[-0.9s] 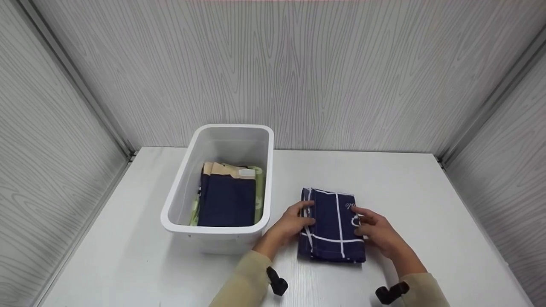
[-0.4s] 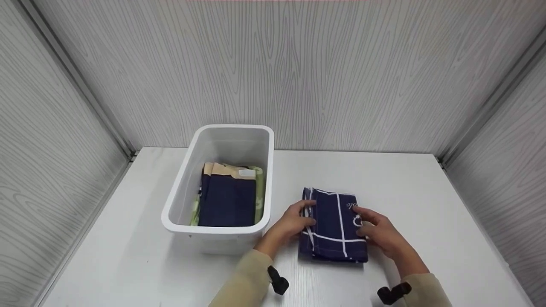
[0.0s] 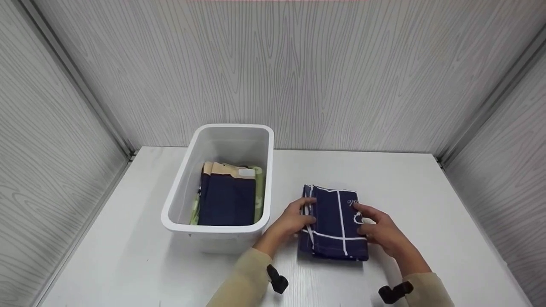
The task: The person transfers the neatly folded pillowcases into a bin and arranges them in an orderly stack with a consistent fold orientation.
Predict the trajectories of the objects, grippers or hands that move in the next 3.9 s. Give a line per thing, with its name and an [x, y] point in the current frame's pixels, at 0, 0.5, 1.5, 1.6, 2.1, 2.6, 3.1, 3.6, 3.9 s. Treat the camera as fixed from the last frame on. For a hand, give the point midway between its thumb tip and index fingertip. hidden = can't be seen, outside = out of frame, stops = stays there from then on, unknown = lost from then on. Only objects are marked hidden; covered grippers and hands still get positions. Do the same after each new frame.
folded navy pillowcase with white grid lines: [333, 223] [335, 218] [339, 211] [340, 210] [341, 208] [342, 205] [342, 200] [338, 196] [334, 194]
left hand: [312, 206] [313, 201] [317, 193] [318, 192] [318, 191] [319, 187] [318, 182] [313, 178] [311, 177]
right hand: [352, 213] [355, 209] [360, 202] [360, 202] [362, 198] [363, 196] [363, 191] [359, 186] [356, 185]

